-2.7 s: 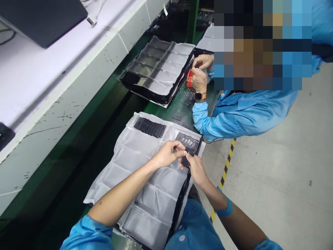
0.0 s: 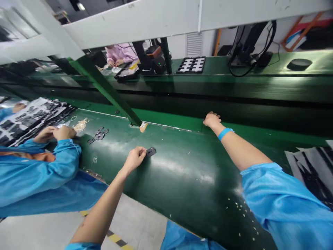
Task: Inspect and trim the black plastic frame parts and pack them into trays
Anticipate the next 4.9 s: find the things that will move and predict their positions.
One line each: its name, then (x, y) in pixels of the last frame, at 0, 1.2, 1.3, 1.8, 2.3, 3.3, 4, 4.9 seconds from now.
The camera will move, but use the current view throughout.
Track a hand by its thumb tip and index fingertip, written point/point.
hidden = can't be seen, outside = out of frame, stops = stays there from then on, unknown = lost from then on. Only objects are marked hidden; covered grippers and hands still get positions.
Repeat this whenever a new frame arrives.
black plastic frame part: hidden outside outside outside outside outside outside (242, 209)
pile of small beige scraps: (277, 213) (277, 213) (277, 213) (277, 213) (277, 213) (283, 217) (298, 238) (291, 227)
left hand: (146, 151)/(147, 153) (211, 184)/(203, 166) (239, 197)/(225, 174) (238, 181)/(224, 162) (258, 221)/(250, 192) (309, 237)/(275, 193) (292, 240)/(305, 222) (241, 211)/(236, 218)
right hand: (203, 117)/(207, 114) outside outside outside outside outside outside (254, 215)/(249, 213)

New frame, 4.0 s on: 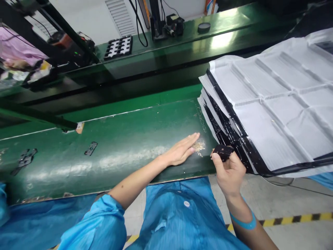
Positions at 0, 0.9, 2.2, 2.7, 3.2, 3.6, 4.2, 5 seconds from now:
black plastic frame part: (223, 151) (153, 145) (171, 145) (175, 146) (178, 146) (178, 145) (171, 148) (171, 148)
left hand: (194, 149)/(200, 135) (150, 146)/(152, 153) (168, 149)/(169, 155) (172, 150)/(173, 154) (174, 150)/(175, 154) (174, 148)/(173, 155) (162, 144)/(168, 155) (163, 145)/(165, 155)
right hand: (214, 153)/(215, 153) (157, 144)/(158, 145) (178, 144)/(172, 146) (181, 143)/(176, 147) (182, 142)/(179, 148) (185, 146)/(180, 147) (176, 149)/(173, 155) (175, 150)/(175, 158)

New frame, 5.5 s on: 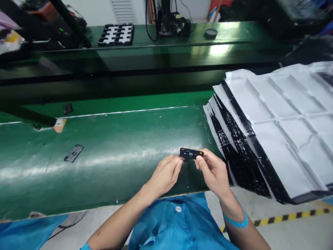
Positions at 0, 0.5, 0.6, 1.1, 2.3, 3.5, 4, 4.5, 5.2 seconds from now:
black plastic frame part: (191, 153) (186, 163) (186, 163) (183, 166) (178, 169) (159, 160) (143, 140) stops
black plastic frame part: (74, 153) (74, 153) (74, 153) (74, 153) (74, 153) (74, 153) (74, 153) (78, 152) (147, 157)
left hand: (181, 163)/(185, 163) (181, 164)/(179, 174) (180, 165)/(178, 174) (176, 166)/(178, 174) (166, 163)/(167, 175) (146, 157)/(146, 165) (122, 142)/(119, 139) (80, 155)/(73, 151) (147, 160)/(145, 164)
right hand: (199, 157)/(194, 158) (195, 159)/(190, 159) (194, 159)/(189, 160) (190, 159)/(186, 162) (183, 169)/(179, 167) (159, 152)/(159, 156) (158, 155)/(156, 154) (160, 162)/(156, 162) (164, 161)/(162, 152)

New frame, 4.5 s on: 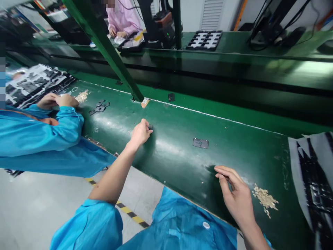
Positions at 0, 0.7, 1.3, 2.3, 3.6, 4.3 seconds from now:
black plastic frame part: (150, 128) (217, 165) (263, 201) (259, 198) (257, 191) (260, 192)
left hand: (150, 131)/(147, 126) (217, 168)/(212, 171) (260, 203)/(246, 205) (253, 199)/(243, 203) (250, 191)/(241, 194) (254, 192)/(249, 195)
right hand: (221, 175)/(215, 172) (236, 180)/(234, 169) (279, 202)/(266, 200) (272, 199)/(258, 196) (266, 195)/(258, 193) (268, 197)/(263, 199)

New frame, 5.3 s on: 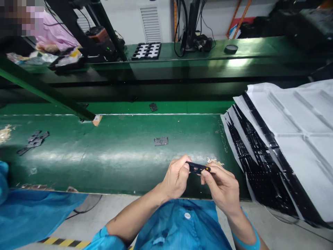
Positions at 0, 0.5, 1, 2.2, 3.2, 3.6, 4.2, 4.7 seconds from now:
black plastic frame part: (198, 168) (204, 164) (206, 161) (205, 171) (197, 172) (196, 173) (194, 174) (189, 173)
left hand: (188, 163)/(189, 174) (196, 166)/(198, 170) (203, 163)/(202, 166) (201, 172)/(196, 182) (191, 169)/(188, 180) (188, 168)/(189, 179) (186, 168)/(188, 179) (182, 165)/(181, 178)
right hand: (204, 171)/(203, 182) (213, 165)/(211, 175) (217, 163)/(213, 169) (215, 167)/(210, 170) (206, 167)/(202, 168) (204, 169)/(200, 170) (202, 170)/(198, 171) (197, 174)/(193, 170)

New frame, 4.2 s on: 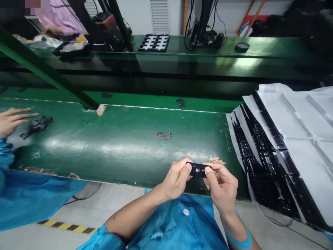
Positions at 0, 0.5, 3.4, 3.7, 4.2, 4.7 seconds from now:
black plastic frame part: (198, 169) (193, 168) hidden hidden hidden (135, 127)
black plastic frame part: (107, 95) (107, 95) hidden hidden hidden (212, 179)
left hand: (191, 163)/(191, 174) (186, 160)/(184, 172) unknown
right hand: (207, 166)/(202, 167) (200, 170)/(197, 166) (172, 94)/(176, 90) (169, 91)/(170, 84) (179, 183)/(174, 164) (209, 176)/(203, 178)

